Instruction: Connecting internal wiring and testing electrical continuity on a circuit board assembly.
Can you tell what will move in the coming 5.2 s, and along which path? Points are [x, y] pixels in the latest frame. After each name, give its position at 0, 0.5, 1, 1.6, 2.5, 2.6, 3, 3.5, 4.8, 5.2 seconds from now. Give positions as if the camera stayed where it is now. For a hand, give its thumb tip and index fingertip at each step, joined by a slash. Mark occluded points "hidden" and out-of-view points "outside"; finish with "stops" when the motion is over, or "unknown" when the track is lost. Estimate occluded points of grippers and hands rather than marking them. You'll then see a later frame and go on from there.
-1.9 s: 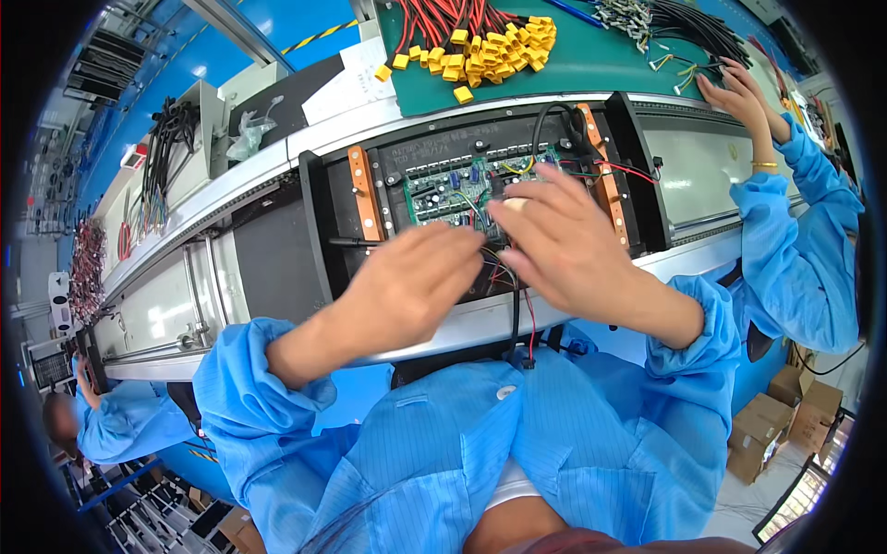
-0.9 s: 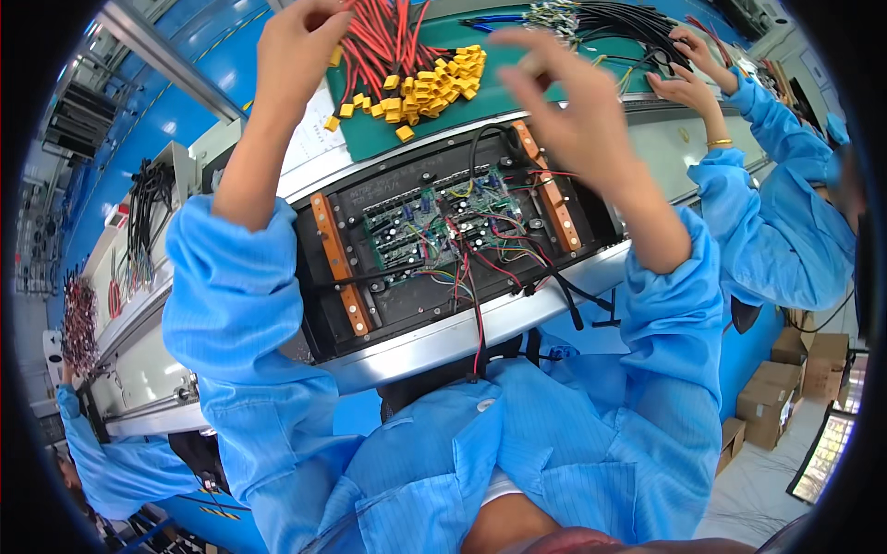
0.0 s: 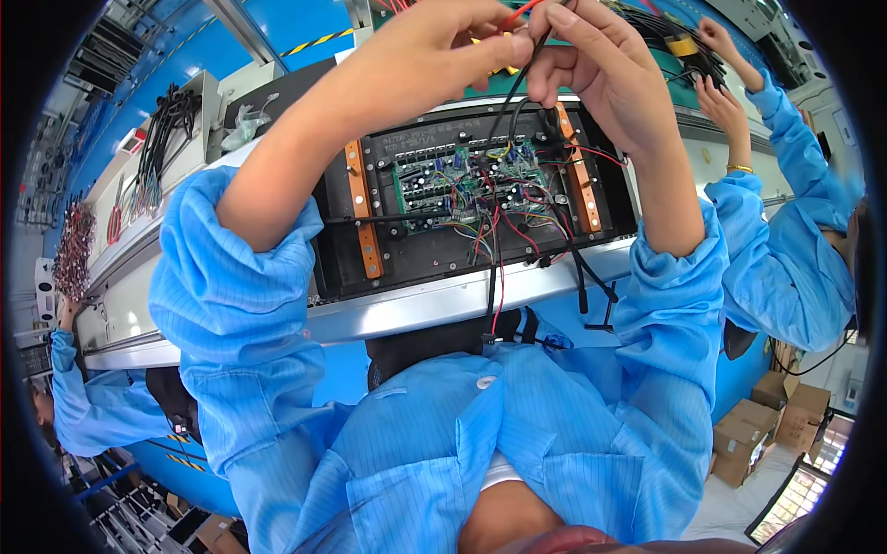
red and black power lead with yellow connector: [532, 8] [540, 60] [560, 131] [543, 150] [553, 153] [553, 153] [552, 152] [553, 147] [532, 122] [558, 133]
left hand: [528, 53]/[529, 62] [466, 94]/[470, 101] [474, 215]/[470, 206] [472, 232]/[462, 222] [480, 232]/[471, 221] unknown
right hand: [539, 13]/[516, 24] [532, 79]/[516, 76] [535, 127]/[521, 117] [525, 154]/[513, 143] [533, 160]/[524, 149] unknown

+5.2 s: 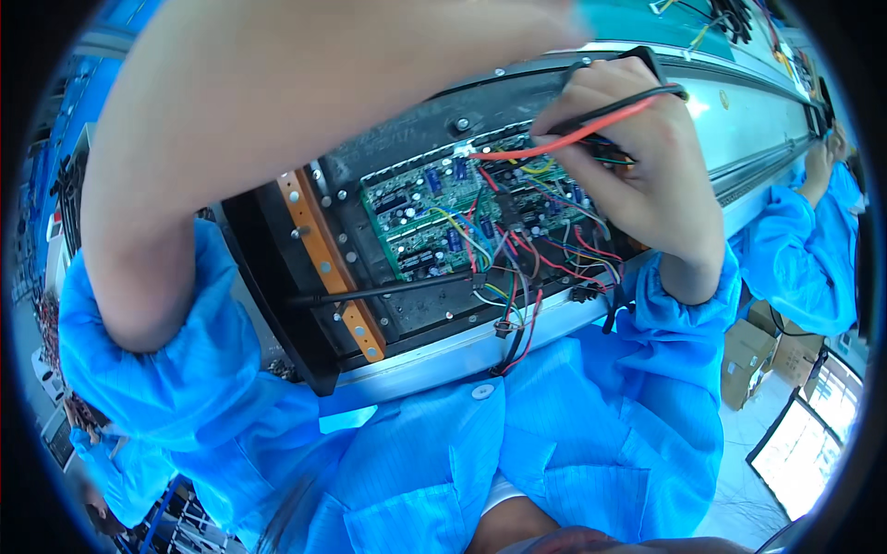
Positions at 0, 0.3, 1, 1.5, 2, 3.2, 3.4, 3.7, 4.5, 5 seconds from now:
red and black power lead with yellow connector: [610, 118] [559, 114] [453, 19] [404, 36] [458, 36] [520, 72] [511, 80] stops
black knotted cable with coloured wires: hidden hidden [699, 16] [699, 16] [699, 16] [699, 16] [699, 16] [699, 16] hidden [682, 103]
left hand: [489, 74]/[499, 39] [622, 84]/[616, 69] [525, 13]/[518, 22] [441, 26]/[442, 32] [515, 55]/[515, 69] [521, 86]/[513, 99] [491, 92]/[487, 96] [440, 112]/[446, 107] [589, 59]/[578, 59] [575, 279]/[556, 251]
right hand: [563, 149]/[551, 136] [564, 151]/[550, 138] [565, 133]/[549, 109] [608, 97]/[596, 81] [595, 107]/[596, 105] [661, 104]/[653, 89] [691, 115]/[679, 98] [707, 54]/[697, 54] [762, 16]/[764, 30] [551, 220]/[544, 202]

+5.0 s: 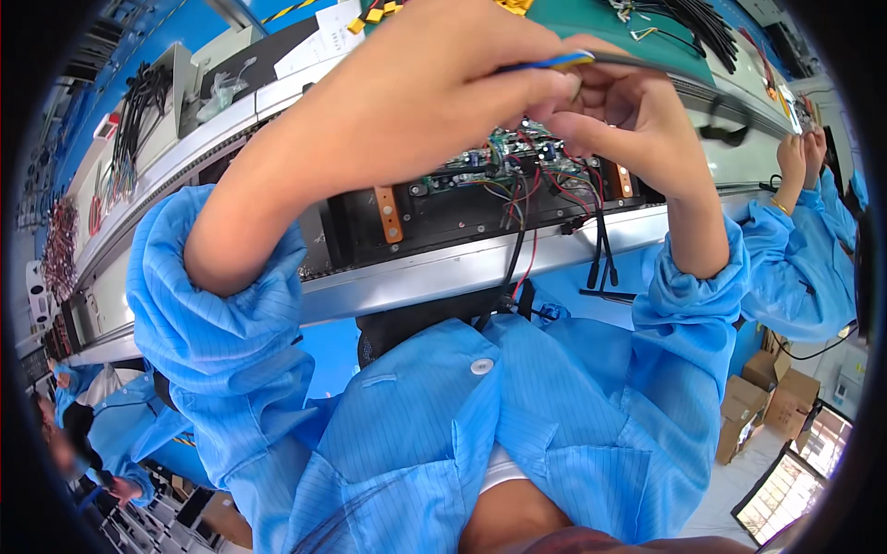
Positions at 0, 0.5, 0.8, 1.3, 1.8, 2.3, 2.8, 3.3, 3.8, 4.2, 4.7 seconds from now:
black knotted cable with coloured wires: [651, 66] [638, 118] [659, 179] [585, 138] [592, 144] [592, 163] [588, 163] [598, 152] [600, 173] [592, 177] [524, 217]
left hand: [574, 113]/[557, 118] [524, 126]/[521, 118] [461, 156]/[464, 128] [471, 236]/[472, 177] [462, 256]/[482, 183] [458, 255]/[480, 184] [467, 249]/[477, 181] [463, 251]/[482, 181] [468, 245]/[478, 185] [467, 242]/[474, 183] [463, 230]/[483, 179]
right hand: [552, 113]/[548, 100] [509, 101]/[498, 70] [531, 112]/[529, 84] [486, 122]/[472, 113] [491, 136]/[474, 129] [488, 136]/[473, 134] [485, 138]/[477, 138] [487, 157]/[486, 162] [490, 162]/[493, 164] [483, 164]/[482, 160] [581, 206]/[566, 186]

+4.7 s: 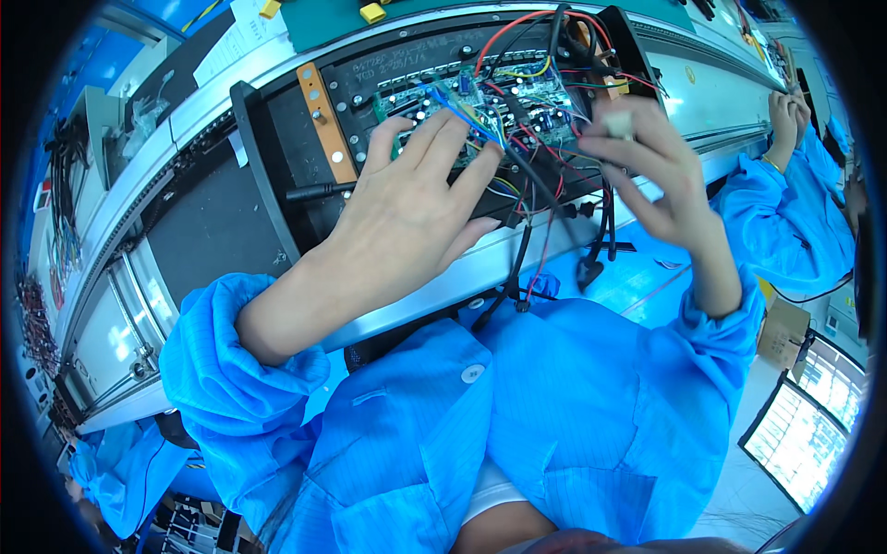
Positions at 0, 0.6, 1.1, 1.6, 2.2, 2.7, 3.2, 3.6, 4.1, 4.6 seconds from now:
black knotted cable with coloured wires: [543, 191] [519, 206] [532, 194] [484, 175] [300, 84] [321, 84] stops
black knotted cable with coloured wires: hidden hidden hidden hidden outside outside outside [721, 54] [649, 34] [777, 148]
left hand: [474, 215]/[493, 151] [460, 184]/[475, 137] [494, 231]/[525, 185] [438, 264]/[447, 179] [244, 132]/[268, 67] [204, 185]/[224, 122] [252, 135]/[284, 103] [669, 56]/[643, 36] [618, 67]/[585, 78] [707, 120]/[674, 117]
right hand: [612, 176]/[594, 154] [541, 248]/[551, 241] [538, 235]/[530, 242] [508, 183]/[475, 174] [546, 259]/[524, 263] [668, 8]/outside [699, 7]/outside [741, 60]/[736, 28] [822, 221]/[833, 190] [605, 200]/[588, 177]

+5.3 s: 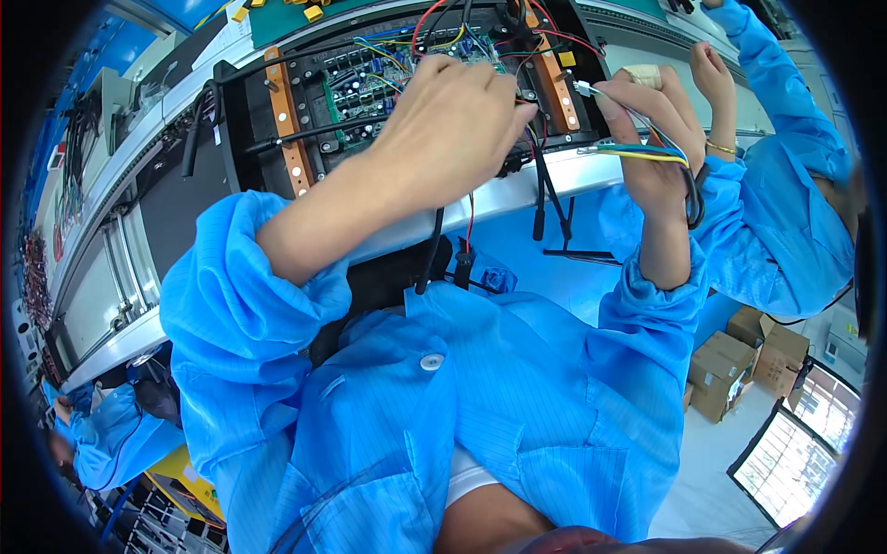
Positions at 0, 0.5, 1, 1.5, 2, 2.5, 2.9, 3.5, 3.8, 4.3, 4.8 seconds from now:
black knotted cable with coloured wires: [689, 173] [637, 141] [650, 157] [703, 127] [626, 122] [625, 109] [618, 101] [614, 104] [608, 104] [575, 162] [575, 162]
left hand: [519, 116]/[506, 93] [513, 174]/[518, 127] [518, 185]/[524, 140] [543, 169]/[542, 126] [534, 176]/[547, 139] [537, 175]/[543, 139] [533, 172]/[539, 140] [528, 166]/[535, 133] [528, 166]/[536, 133] [521, 173]/[527, 134] [527, 174]/[534, 135]
right hand: [596, 108]/[597, 96] [549, 86]/[541, 79] [567, 132]/[556, 119] [599, 88]/[591, 70] [549, 104]/[537, 95] [543, 105]/[541, 100] [537, 113]/[536, 108] [529, 101]/[531, 99] [533, 99]/[526, 90] [628, 260]/[597, 222] outside

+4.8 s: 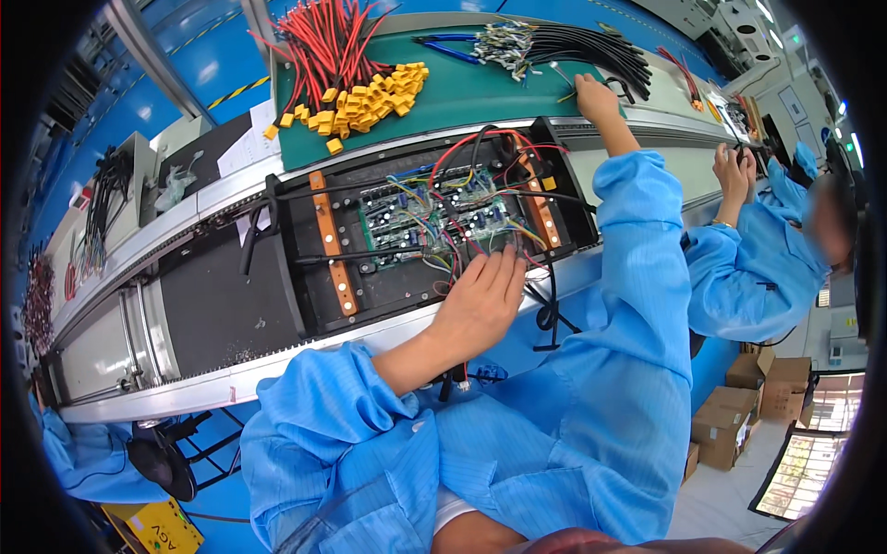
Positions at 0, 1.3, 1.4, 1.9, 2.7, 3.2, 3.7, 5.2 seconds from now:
black knotted cable with coloured wires: [604, 83] [437, 395] [466, 400] [546, 366] [519, 319] [497, 323] [525, 289] [492, 313]
left hand: [514, 288]/[518, 255] [406, 313]/[438, 328] [432, 314]/[463, 334] [492, 382]/[510, 358] [440, 304]/[449, 287] [456, 309]/[461, 295] [456, 303]/[462, 291] [432, 321]/[445, 306]
right hand: [581, 92]/[570, 77] [457, 289]/[443, 280] [463, 278]/[448, 270] [495, 293]/[485, 284] [476, 243]/[468, 231] [449, 245]/[449, 238] [479, 234]/[481, 230] [576, 254]/[561, 237]

